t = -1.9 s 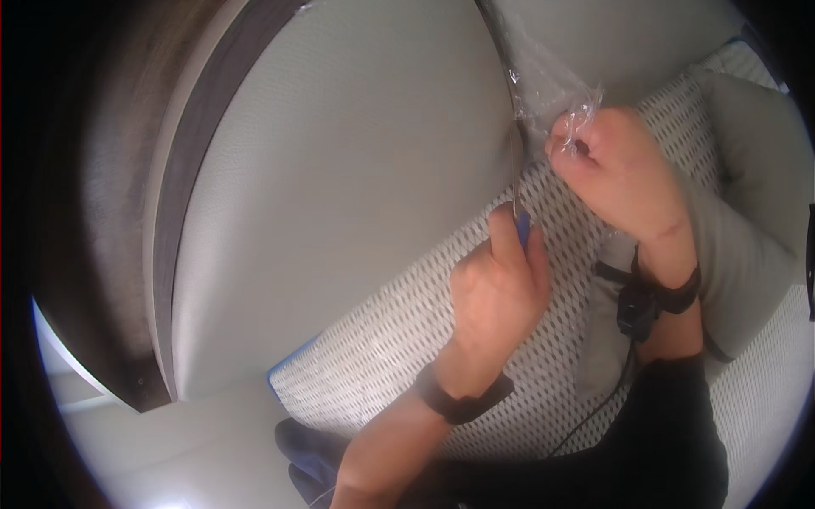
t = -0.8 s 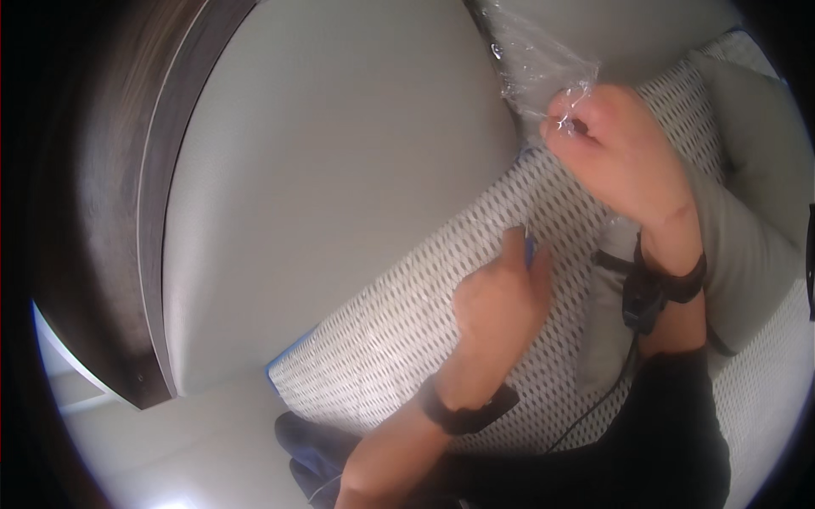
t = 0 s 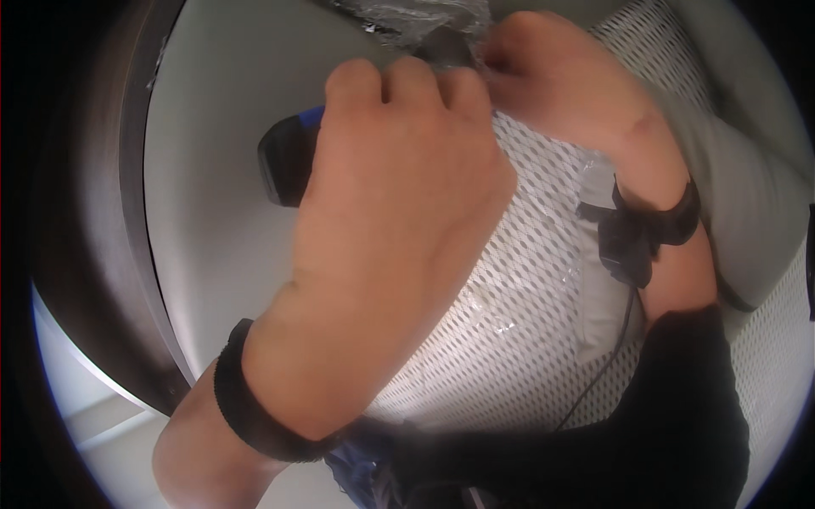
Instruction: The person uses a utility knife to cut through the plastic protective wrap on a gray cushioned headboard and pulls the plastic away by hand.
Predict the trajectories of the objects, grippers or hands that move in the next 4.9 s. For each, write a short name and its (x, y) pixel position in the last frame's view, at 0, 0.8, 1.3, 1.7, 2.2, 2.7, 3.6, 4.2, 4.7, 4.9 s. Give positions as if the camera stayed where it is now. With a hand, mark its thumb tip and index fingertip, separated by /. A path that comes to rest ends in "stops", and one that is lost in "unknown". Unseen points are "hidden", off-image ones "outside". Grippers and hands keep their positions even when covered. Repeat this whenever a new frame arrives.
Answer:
blue utility knife: (363, 121) (411, 113) (392, 91) (395, 88) (429, 146) (416, 165) (428, 267) (476, 274) (476, 274) (456, 272)
clear plastic wrap: (427, 18) (410, 20) (418, 15) (416, 24) (421, 23) (416, 22) (414, 26) (392, 29) (400, 30) (409, 32)
left hand: (413, 152)/(415, 155) (408, 118)/(425, 107) (398, 97)/(408, 88) (264, 144)/(286, 106) (405, 139)/(420, 130) (391, 162)/(403, 135) (428, 275)/(427, 270) (449, 189)/(427, 138) (457, 201)/(438, 163) (448, 279)/(435, 247)
right hand: (488, 82)/(511, 84) (480, 82)/(486, 77) (477, 81)/(486, 77) (482, 78)/(490, 80) (481, 78)/(489, 77) (482, 84)/(490, 82) (479, 80)/(489, 84) (480, 77)/(484, 82) (480, 81)/(492, 83) (480, 79)/(497, 80)

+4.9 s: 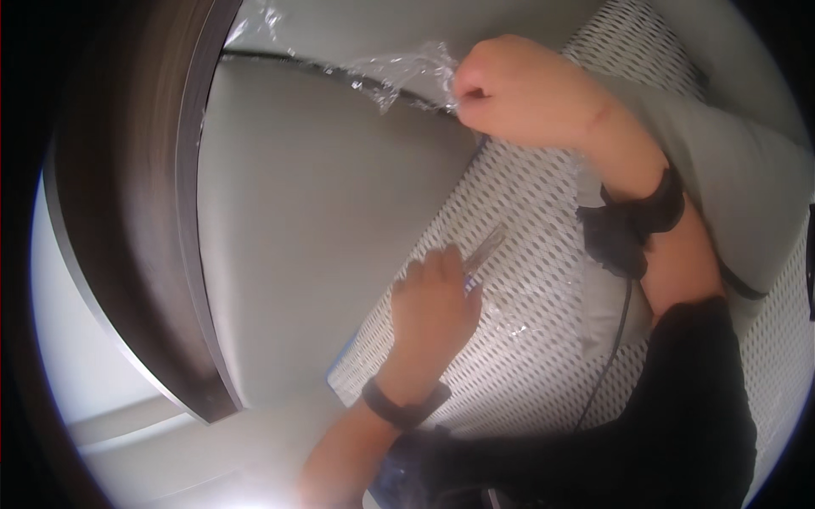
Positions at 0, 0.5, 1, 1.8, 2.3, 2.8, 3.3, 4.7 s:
blue utility knife: (467, 276) (391, 246) (412, 190) (441, 162) (390, 174) (412, 299) (449, 310) (432, 314)
clear plastic wrap: (405, 74) (429, 68) (413, 67) (405, 67) (406, 70) (432, 70) (475, 66) (444, 93)
left hand: (469, 286)/(455, 257) (391, 278)/(396, 251) (386, 228)/(394, 196) (392, 207)/(399, 184) (344, 235)/(345, 183) (403, 336)/(401, 300) (446, 336)/(440, 310) (446, 127)/(460, 127)
right hand: (470, 107)/(486, 104) (480, 106)/(498, 108) (474, 107)/(487, 105) (475, 106)/(491, 106) (479, 106)/(494, 108) (482, 115)/(501, 109) (480, 122)/(499, 124) (508, 120)/(514, 124)

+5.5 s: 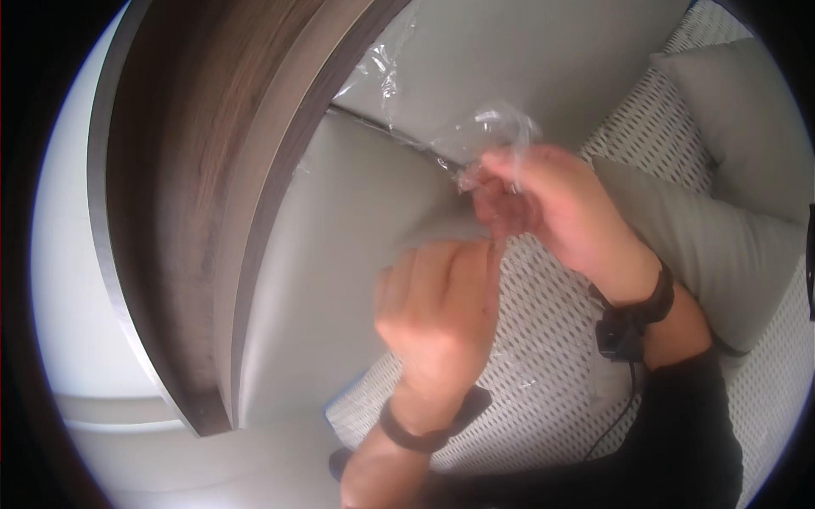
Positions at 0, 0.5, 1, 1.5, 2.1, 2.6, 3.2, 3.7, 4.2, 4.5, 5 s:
clear plastic wrap: (486, 140) (483, 155) (480, 138) (452, 163) stops
clear plastic scrap: hidden hidden (455, 260) hidden hidden hidden (519, 216) (512, 223) (510, 227) (508, 247) (485, 311)
left hand: (493, 248)/(484, 241) (434, 200)/(437, 191) (456, 318)/(463, 313) (483, 242)/(479, 213) (516, 227)/(532, 235) (514, 284)/(523, 287) (515, 212)/(531, 221) (517, 225)/(530, 223) (513, 231)/(516, 237) (513, 246)/(512, 250) (496, 322)/(485, 332)
right hand: (494, 154)/(469, 186) (489, 206)/(483, 233) (484, 157)/(467, 204) (557, 130)/(560, 155) (515, 194)/(527, 189) (522, 216)/(529, 227) (536, 251)/(543, 250) (524, 201)/(518, 207) (518, 203)/(518, 207) (515, 223)/(518, 219) (505, 302)/(512, 300)

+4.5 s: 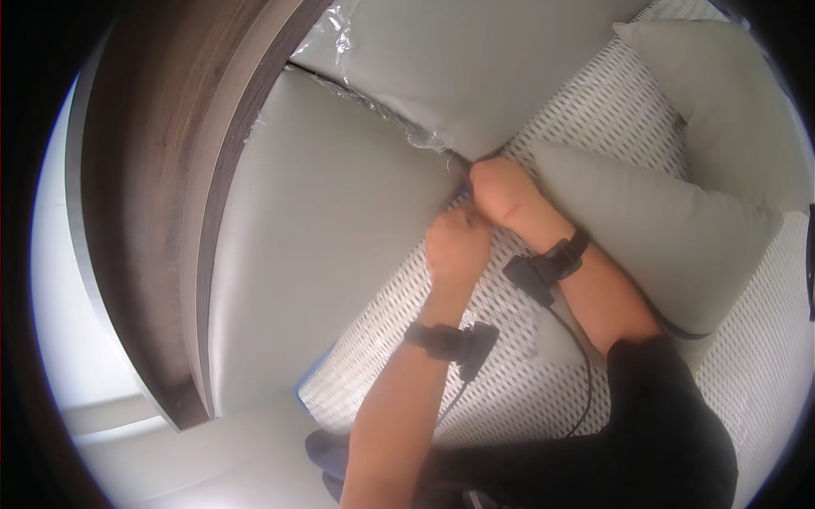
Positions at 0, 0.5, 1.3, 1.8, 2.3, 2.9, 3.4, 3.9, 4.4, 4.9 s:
clear plastic scrap: (469, 213) (447, 274) (462, 276) (459, 269) (451, 282) (447, 279) (444, 280) (445, 278) (437, 258) (429, 235)
left hand: (473, 211)/(473, 217) (457, 285)/(448, 296) (465, 285)/(459, 295) (463, 277)/(450, 292) (456, 291)/(447, 306) (446, 287)/(437, 305) (437, 287)/(431, 302) (438, 287)/(432, 297) (413, 284)/(412, 273) (427, 251)/(426, 245)
right hand: (477, 191)/(480, 187) (466, 265)/(473, 263) (480, 173)/(486, 178) (486, 169)/(490, 168) (485, 168)/(488, 166) (486, 160)/(492, 161) (478, 173)/(487, 173) (471, 191)/(477, 194) (439, 312)/(441, 315) (478, 165)/(482, 172)

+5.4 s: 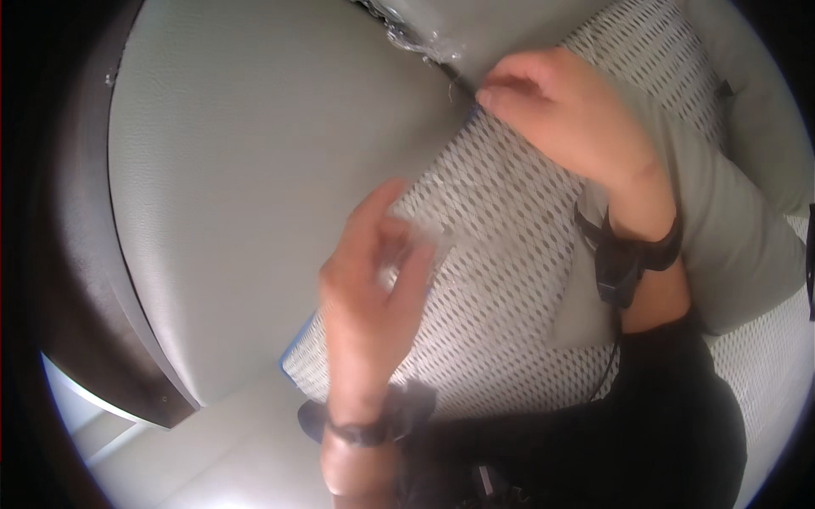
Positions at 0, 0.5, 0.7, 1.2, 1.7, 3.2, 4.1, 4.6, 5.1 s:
clear plastic wrap: (410, 36) hidden hidden hidden hidden outside outside outside hidden
clear plastic scrap: (414, 248) (371, 337) (436, 352) hidden hidden hidden hidden hidden hidden
clear plastic strip: hidden hidden hidden hidden hidden (462, 80) (476, 103) (478, 104) (481, 108)
left hand: (433, 254)/(415, 202) (365, 339)/(361, 334) (411, 354)/(401, 326) (418, 366)/(426, 354) (496, 313)/(515, 257) (337, 34)/(356, 7) unknown
right hand: (487, 96)/(500, 93) (475, 89)/(489, 91) (458, 95)/(475, 93) (458, 104)/(475, 101) (468, 89)/(480, 93) (449, 88)/(449, 69) (433, 110)/(429, 94) (434, 100)/(433, 92) (435, 103)/(432, 98)

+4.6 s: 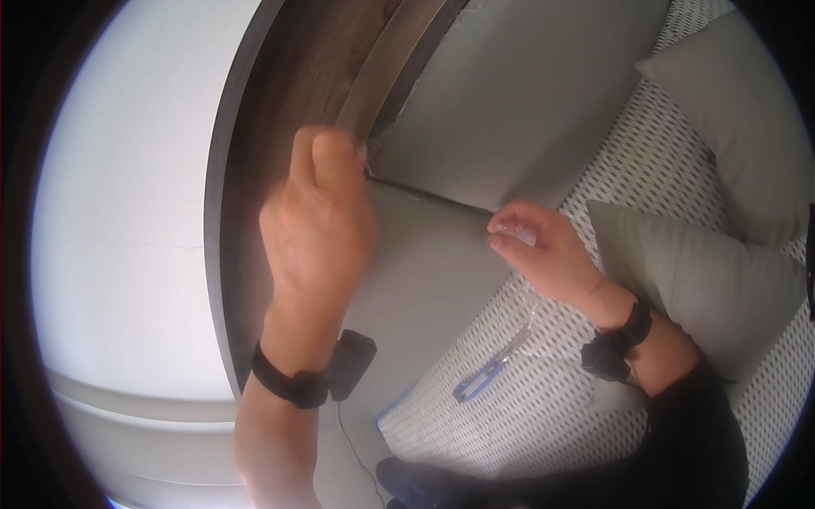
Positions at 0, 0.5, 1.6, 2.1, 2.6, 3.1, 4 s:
blue utility knife: (492, 368) (492, 368) (492, 368) (500, 364) (488, 309) (427, 204) (406, 213)
clear plastic wrap: (371, 150) (365, 149) (359, 162) (344, 172) stops
clear plastic strip: (520, 238) (522, 240) (516, 247) (537, 237) (534, 239) (530, 240) hidden
left hand: (351, 155)/(343, 162) (346, 134)/(344, 136) (335, 154)/(326, 160) (513, 371)/(501, 351) (500, 314)/(473, 294) (436, 214)/(420, 167) (414, 231)/(400, 183)
right hand: (492, 240)/(494, 232) (493, 241)/(494, 236) (491, 254)/(493, 245) (523, 236)/(539, 229) (522, 235)/(541, 231) (514, 243)/(530, 235) (513, 245)/(534, 236)

